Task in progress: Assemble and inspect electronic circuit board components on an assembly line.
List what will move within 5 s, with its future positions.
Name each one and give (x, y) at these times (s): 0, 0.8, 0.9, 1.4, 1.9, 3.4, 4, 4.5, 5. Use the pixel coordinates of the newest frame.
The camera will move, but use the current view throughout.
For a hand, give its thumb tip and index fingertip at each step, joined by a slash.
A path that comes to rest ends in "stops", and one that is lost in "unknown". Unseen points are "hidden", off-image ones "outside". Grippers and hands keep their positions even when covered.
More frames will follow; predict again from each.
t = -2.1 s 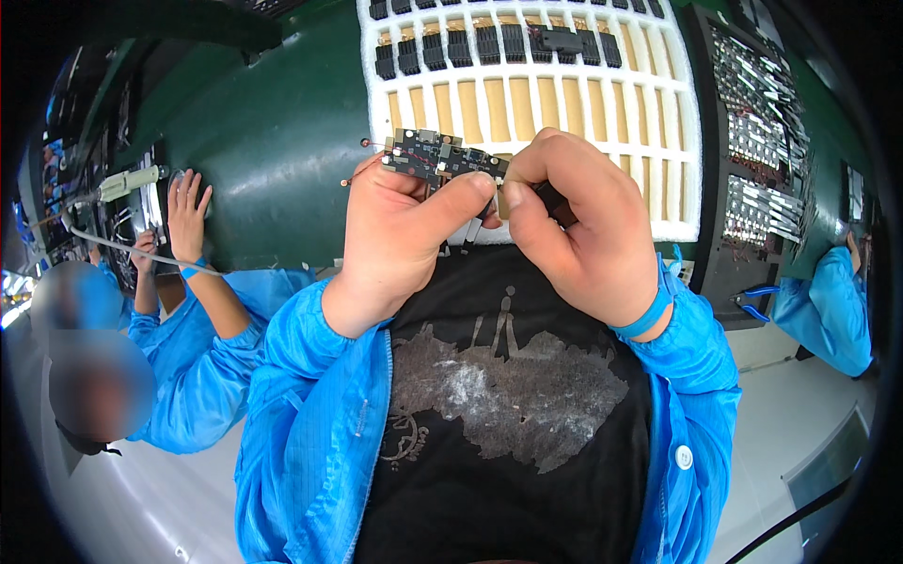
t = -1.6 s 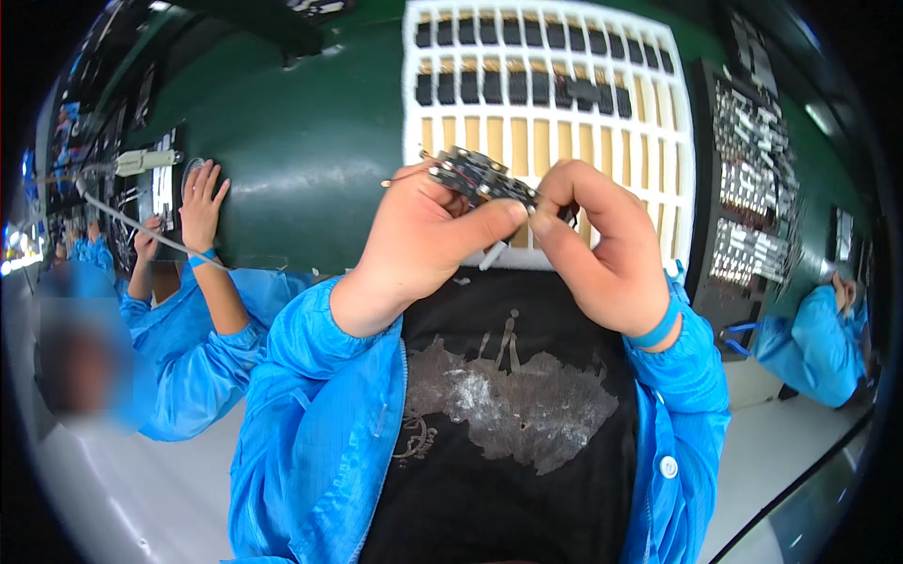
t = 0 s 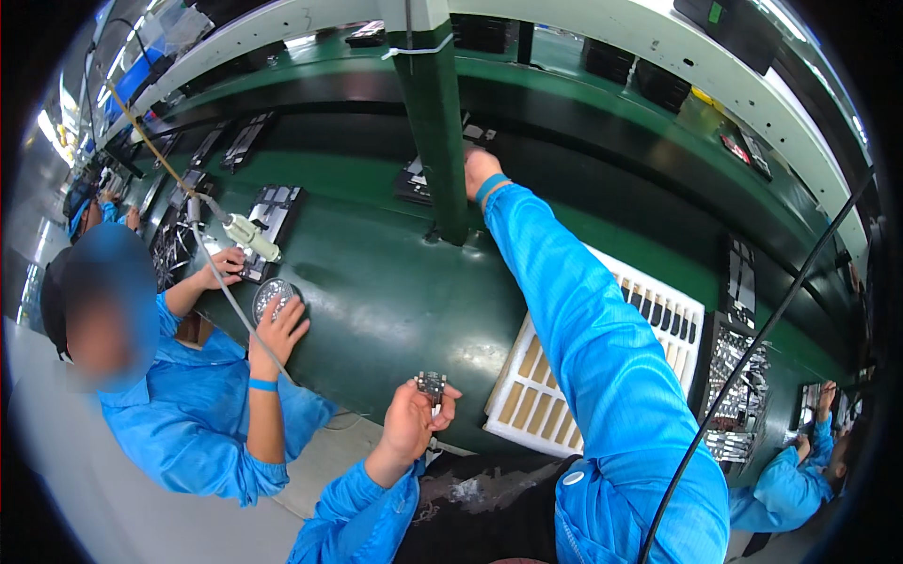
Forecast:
small black circuit board with flex cable: (433, 384) (494, 398) (505, 407) (557, 420) (587, 412) stops
small black circuit board with flex cable: (425, 384) (485, 393) (497, 402) (548, 409) (573, 399) (572, 407) stops
small black speaker module: hidden (644, 353) (636, 347) (637, 356) (628, 434) hidden hidden hidden hidden
left hand: (416, 377)/(454, 391) (480, 391)/(506, 394) (492, 398)/(517, 396) (548, 407)/(564, 414) (575, 404)/(591, 404) (586, 417)/(587, 410) (587, 422)/(586, 416) unknown
right hand: (463, 141)/(453, 142) (641, 357)/(646, 342) (632, 357)/(636, 341) (639, 364)/(642, 359) (630, 421)/(628, 415) (604, 433)/(606, 434) stops

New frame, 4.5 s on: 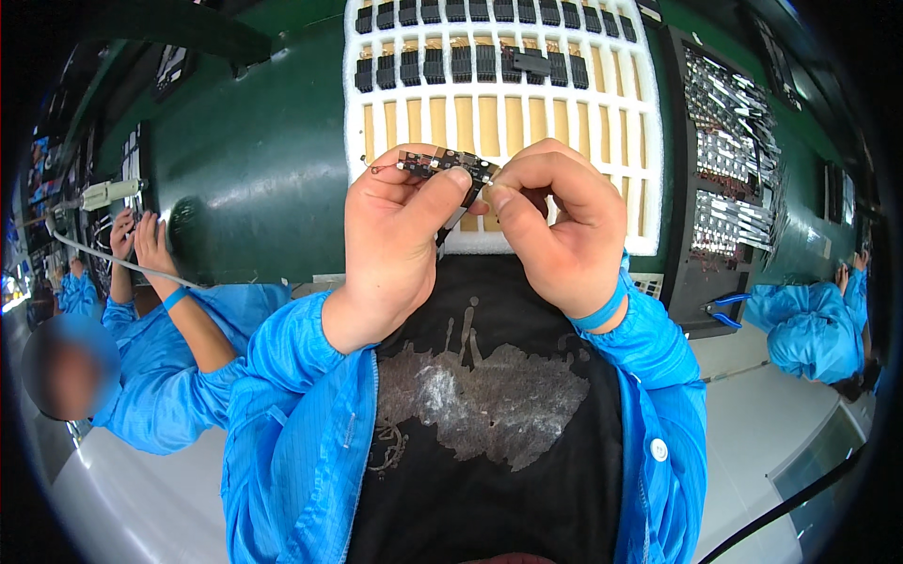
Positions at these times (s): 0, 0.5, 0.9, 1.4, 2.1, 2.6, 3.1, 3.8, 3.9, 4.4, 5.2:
small black circuit board with flex cable: (467, 165) (468, 166) (460, 171) (454, 176) (422, 192) (429, 208) (428, 196) outside outside outside outside
small black circuit board with flex cable: (422, 167) (422, 163) (421, 167) (424, 173) (412, 173) (418, 187) (431, 189) (345, 171) (328, 176) (323, 180) (370, 186)
small black speaker module: hidden hidden hidden (523, 208) (510, 207) (526, 220) (519, 93) outside outside hidden hidden
right hand: (505, 194)/(503, 196) (505, 195)/(504, 197) (501, 198)/(504, 196) (499, 202)/(506, 195) (489, 209)/(493, 203) (489, 223)/(497, 221) (500, 221)/(510, 216) outside outside outside (546, 83)/(537, 62)

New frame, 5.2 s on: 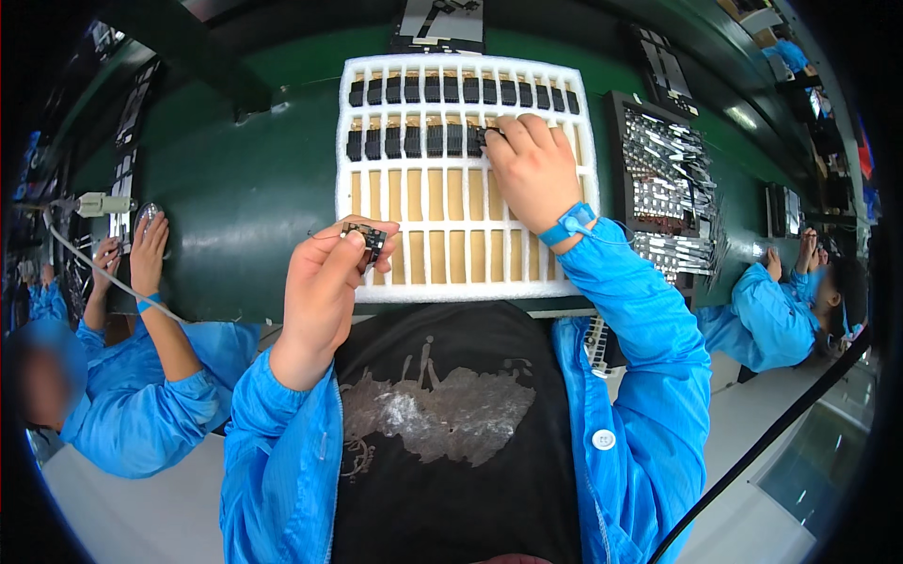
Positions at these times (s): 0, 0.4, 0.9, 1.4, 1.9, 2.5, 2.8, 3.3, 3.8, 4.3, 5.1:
small black circuit board with flex cable: (364, 237) (400, 231) (430, 225) (444, 234) (457, 240) (463, 248) (463, 246) (462, 250) (457, 253) (454, 259) (450, 259)
small black speaker module: (492, 135) (520, 166) (515, 229) (515, 243) (515, 258) (521, 269) hidden hidden hidden hidden (500, 282)
left hand: (357, 232)/(390, 229) (398, 233)/(419, 222) (432, 232)/(439, 220) (443, 236)/(444, 229) (444, 243)/(459, 229) (452, 245)/(477, 238) (454, 245)/(477, 238) (455, 255)/(468, 244) (458, 265)/(449, 260) (461, 276)/(441, 266) (453, 272)/(439, 265)
right hand: (502, 153)/(496, 136) (512, 174)/(509, 157) (508, 220)/(499, 210) (490, 249)/(495, 235) (488, 269)/(491, 255) (490, 277)/(493, 262) (491, 277)/(490, 261) (482, 269)/(490, 257) (480, 272)/(483, 261) (479, 274)/(485, 264) (473, 280)/(478, 272)

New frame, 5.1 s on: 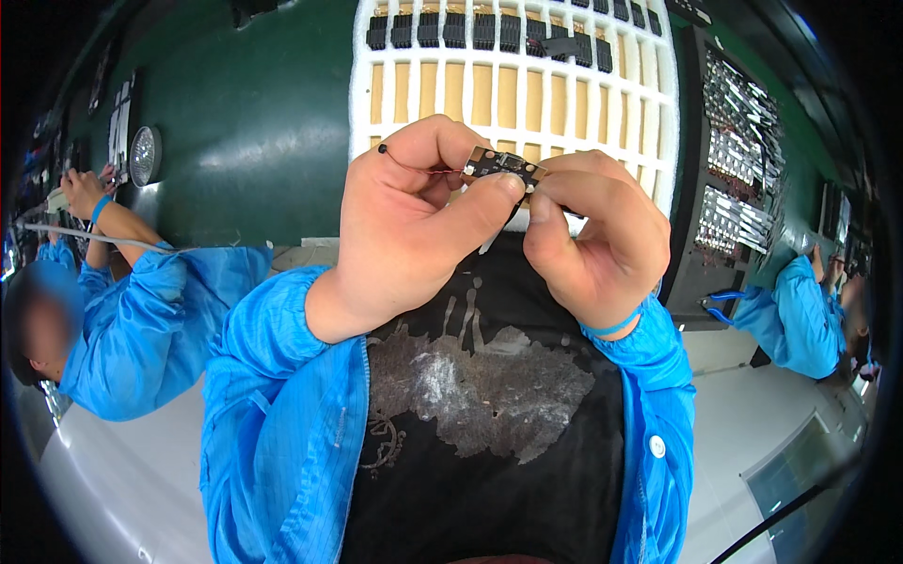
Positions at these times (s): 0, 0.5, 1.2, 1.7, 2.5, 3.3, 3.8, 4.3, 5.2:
small black circuit board with flex cable: (505, 169) (519, 168) (531, 172) outside outside outside stops
small black speaker module: (571, 211) (559, 220) (541, 232) (602, 14) hidden hidden hidden hidden hidden
long black cable: (790, 510) (790, 510) (790, 510) (790, 510) (790, 510) (790, 510) hidden hidden (806, 373)
left hand: (507, 189)/(489, 176) (506, 194)/(497, 181) (511, 200)/(507, 197) (362, 87)/(380, 83) (372, 129)/(389, 123) unknown
right hand: (533, 204)/(545, 193) (537, 204)/(540, 197) (537, 192)/(544, 215) outside outside (685, 541)/(709, 540) (707, 528)/(719, 524) (678, 520)/(695, 518) (677, 513)/(701, 536)

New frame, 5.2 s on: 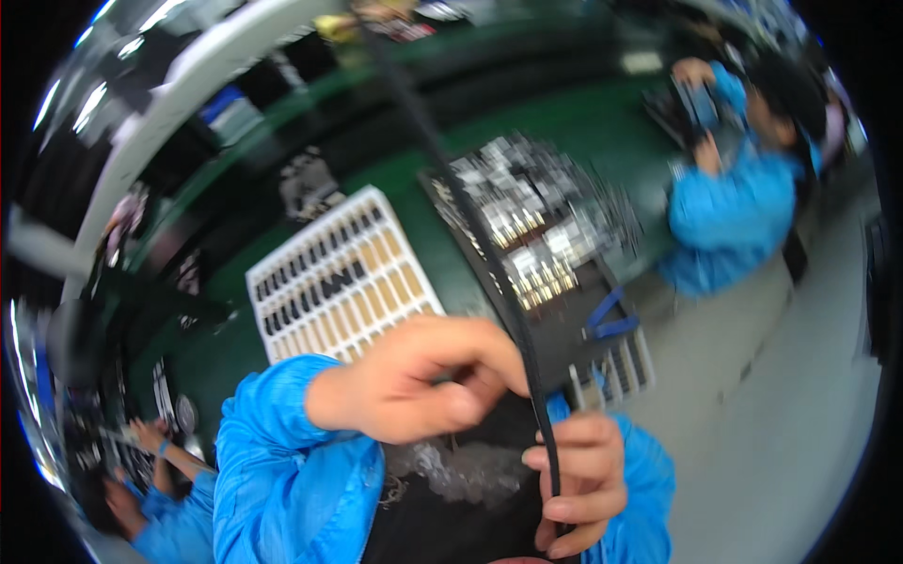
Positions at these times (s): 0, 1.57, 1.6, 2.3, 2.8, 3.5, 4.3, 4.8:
long black cable: (519, 331) (58, 366) stops
blue-handled cutters: (607, 319) (605, 312) (606, 311) (613, 277) (591, 297) (550, 267) (524, 322) (544, 326)
panel of circuit boards with flex cables: (543, 279) (546, 286) (545, 286) (552, 263) (540, 258) (496, 257) (503, 228) (550, 240)
left hand: (471, 420)/(505, 391) (520, 284)/(510, 266) (520, 283)/(510, 266) (512, 253)/(508, 243) (533, 243)/(538, 223) (459, 259)/(500, 270) (492, 219)/(502, 212) (543, 239)/(550, 235)
right hand: (537, 542)/(554, 559) (600, 328)/(610, 322) (601, 325)/(612, 319) (601, 276)/(615, 268) (561, 304)/(575, 291) (510, 269)/(523, 264) (522, 328)/(533, 301) (541, 338)/(557, 313)

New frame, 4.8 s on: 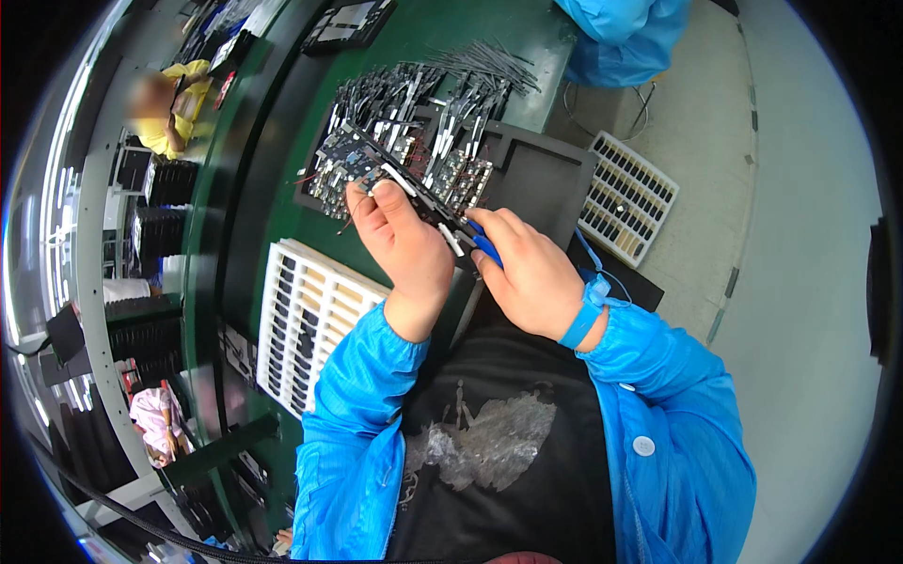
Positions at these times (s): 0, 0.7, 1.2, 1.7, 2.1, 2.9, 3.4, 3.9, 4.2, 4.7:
blue-handled cutters: (480, 241) (505, 252) (495, 239) (486, 232) (488, 234) (494, 257) (496, 226) (493, 229) (497, 233) (506, 237)
panel of circuit boards with flex cables: (378, 176) (432, 168) (403, 171) (400, 176) (401, 179) (425, 173) (431, 176) (429, 180) (436, 181) (461, 184)
left hand: (375, 180)/(387, 166) (422, 160)/(446, 173) (397, 167)/(419, 161) (399, 175)/(421, 169) (399, 178)/(422, 172) (404, 166)/(440, 196) (415, 181)/(449, 189) (416, 187)/(447, 189) (420, 183)/(456, 194) (447, 175)/(474, 190)
right hand: (482, 257)/(479, 220) (491, 269)/(497, 260) (497, 254)/(493, 220) (496, 252)/(494, 203) (503, 252)/(497, 207) (492, 275)/(480, 261) (501, 241)/(488, 210) (497, 244)/(486, 212) (501, 250)/(493, 232) (500, 262)/(488, 264)

